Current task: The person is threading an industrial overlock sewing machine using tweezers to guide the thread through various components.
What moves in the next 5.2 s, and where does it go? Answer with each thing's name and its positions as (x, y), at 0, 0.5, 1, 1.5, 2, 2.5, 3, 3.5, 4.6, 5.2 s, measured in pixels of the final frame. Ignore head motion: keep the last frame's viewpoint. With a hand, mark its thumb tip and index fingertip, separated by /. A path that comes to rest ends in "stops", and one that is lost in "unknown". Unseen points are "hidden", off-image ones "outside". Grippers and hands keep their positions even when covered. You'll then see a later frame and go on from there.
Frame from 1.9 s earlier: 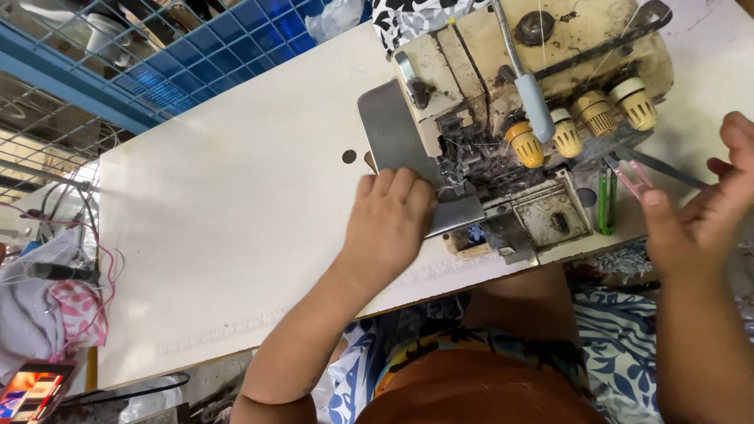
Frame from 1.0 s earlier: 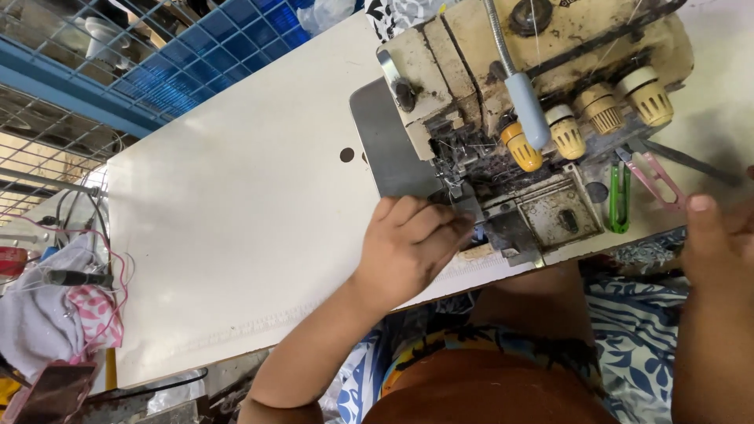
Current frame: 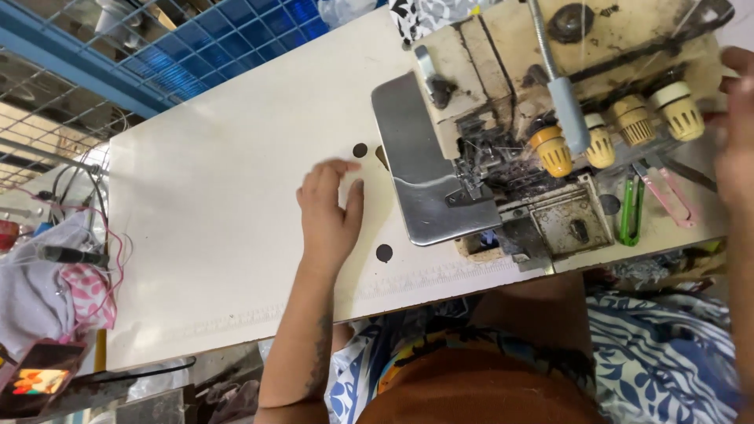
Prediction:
metal tweezers: (690, 174) (690, 174) (690, 174) (690, 174) (690, 174) (690, 174) (690, 180) (706, 264) (367, 320) (621, 217)
metal presser foot arm: (470, 183) (470, 183) (470, 183) (470, 183) (426, 184) (373, 186) (363, 151) stops
white thread: (422, 181) (422, 181) (422, 181) (422, 181) (422, 181) (422, 181) (446, 175) (439, 178) (422, 166) (422, 166)
left hand: (353, 186)/(357, 177) (453, 236)/(440, 178) (419, 169)/(406, 112) (463, 93)/(421, 91) (457, 89)/(437, 86) (390, 81)/(388, 110) (434, 168)/(427, 167) (422, 184)/(416, 199) (306, 210)/(311, 215) (484, 289)/(493, 241)

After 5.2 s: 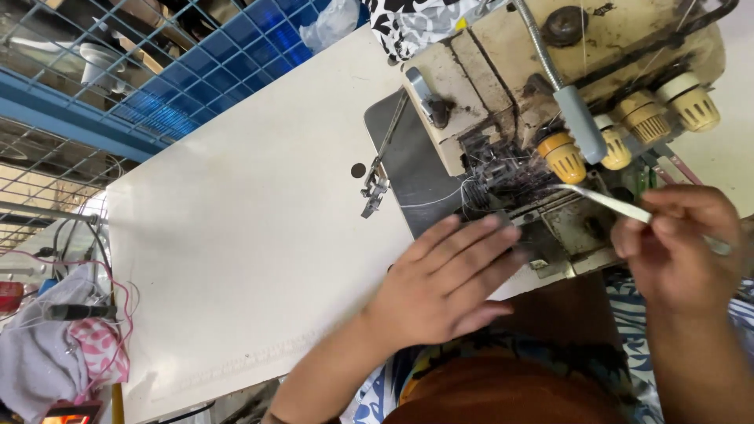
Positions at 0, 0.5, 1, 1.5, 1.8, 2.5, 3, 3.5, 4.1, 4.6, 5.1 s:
metal tweezers: (636, 213) (579, 202) (548, 194) (545, 193) (543, 194) (535, 196) (537, 197) (548, 192) (547, 176) (534, 170) (532, 169)
white thread: (434, 201) (434, 201) (434, 201) (434, 201) (434, 201) (434, 201) (434, 201) (434, 201) (434, 201) (434, 201) (422, 177)
left hand: (503, 303)/(506, 253) (382, 268)/(366, 232) (380, 260)/(371, 238) (371, 260)/(363, 239) (368, 261)/(359, 242) (366, 264)/(360, 243) (366, 263)/(361, 244) (366, 261)/(361, 242) (368, 262)/(363, 243) stops
right hand: (657, 222)/(645, 203) (578, 218)/(564, 204) (559, 205)/(548, 194) (572, 205)/(566, 191) (579, 209)/(576, 200) (580, 213)/(580, 200) (578, 215)/(575, 203) (590, 207)/(577, 202) (578, 204)/(584, 181) (579, 191)/(585, 172) (586, 189)/(593, 164)

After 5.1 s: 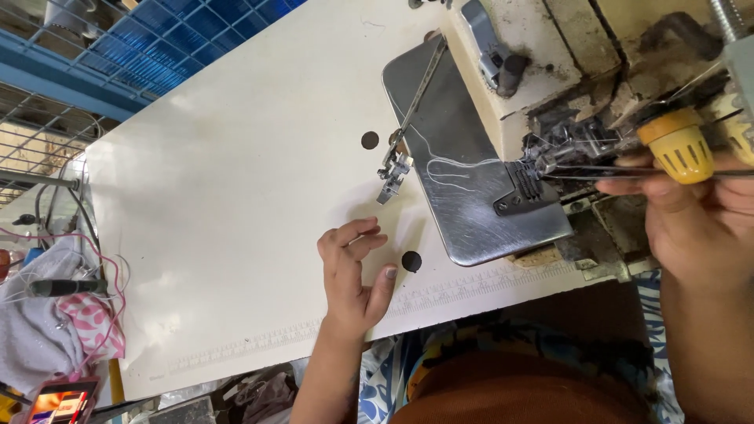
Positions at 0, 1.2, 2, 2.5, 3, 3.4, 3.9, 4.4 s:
metal tweezers: (646, 173) (653, 168) (738, 214) outside outside (627, 200) (644, 200) hidden
white thread: (459, 164) (477, 157) (572, 193) (464, 165) stops
left hand: (387, 263)/(380, 241) (388, 262)/(382, 242) (529, 286)/(502, 174) (452, 264)/(391, 195) (481, 273)/(459, 188) (502, 344)/(489, 298) (608, 336)/(614, 316) (627, 324)/(638, 291)
right hand: (659, 182)/(677, 152) (697, 169)/(688, 157) outside unknown

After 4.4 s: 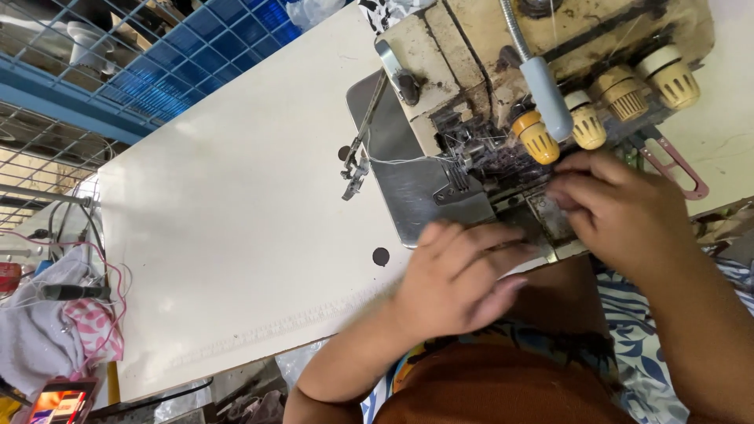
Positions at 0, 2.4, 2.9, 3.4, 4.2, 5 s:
white thread: (403, 160) (403, 160) (403, 160) (403, 160) (403, 160) (516, 225)

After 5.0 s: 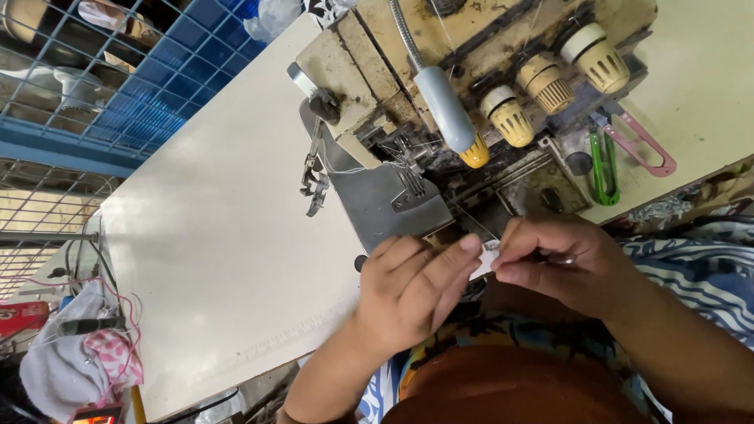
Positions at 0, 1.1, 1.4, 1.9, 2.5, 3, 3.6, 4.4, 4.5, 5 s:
metal tweezers: (563, 259) (638, 275) (597, 337) (622, 311) (495, 263) (549, 298) (629, 349) (558, 273) (576, 263) (621, 261)
white thread: (481, 226) (507, 226) (478, 222) (466, 228) (451, 235) (532, 271) (505, 246) (474, 218) (468, 220) (464, 218)
left hand: (472, 258)/(468, 241) (450, 239)/(454, 214) (443, 240)/(448, 214) (444, 237)/(438, 216) (434, 240)/(421, 210) (496, 273)/(504, 249) (521, 278)/(533, 269) (480, 247)/(467, 245) (472, 244)/(465, 242) (466, 238)/(459, 240)
right hand: (501, 278)/(500, 273) (598, 278)/(565, 238) (612, 288)/(569, 319) (596, 328)/(571, 328) (457, 249)/(458, 237) (614, 302)/(592, 299) (561, 311)/(548, 241) (502, 266)/(495, 246) (549, 268)/(517, 233) (633, 275)/(599, 258)

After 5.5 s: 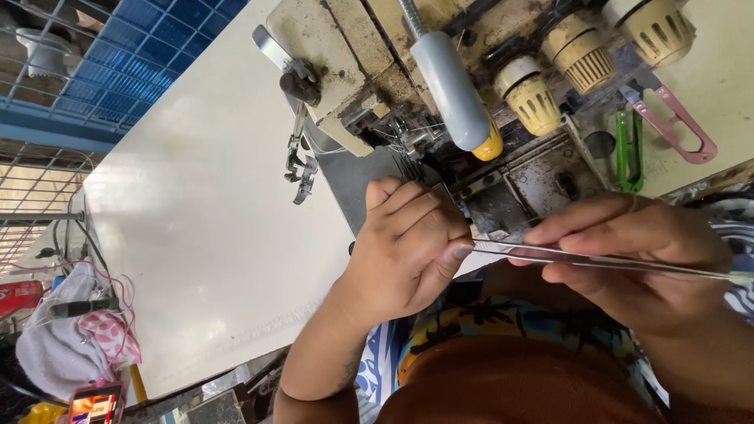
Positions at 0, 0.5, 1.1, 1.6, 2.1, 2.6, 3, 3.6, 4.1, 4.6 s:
metal tweezers: (613, 261) (608, 202) (561, 150) (584, 199) (578, 164) (559, 159) (558, 161) (537, 188) (540, 184) (559, 197)
white thread: (455, 203) (457, 190) (442, 157) (469, 199) (449, 164) (444, 157) (445, 158) (439, 151) (445, 144) (445, 152)
left hand: (465, 240)/(460, 243) (408, 266)/(421, 244) (404, 247)/(401, 238) (485, 248)/(456, 173) (485, 235)/(452, 178) (476, 228)/(447, 171) (472, 229)/(445, 174) (455, 231)/(433, 184) stops
right hand: (551, 274)/(564, 248) (546, 209)/(542, 192) (491, 149)/(518, 136) (546, 190)/(552, 179) (513, 156)/(529, 143) (475, 140)/(477, 140) (478, 142)/(495, 139) (478, 162)/(480, 149) (478, 156)/(480, 151) (511, 172)/(497, 154)

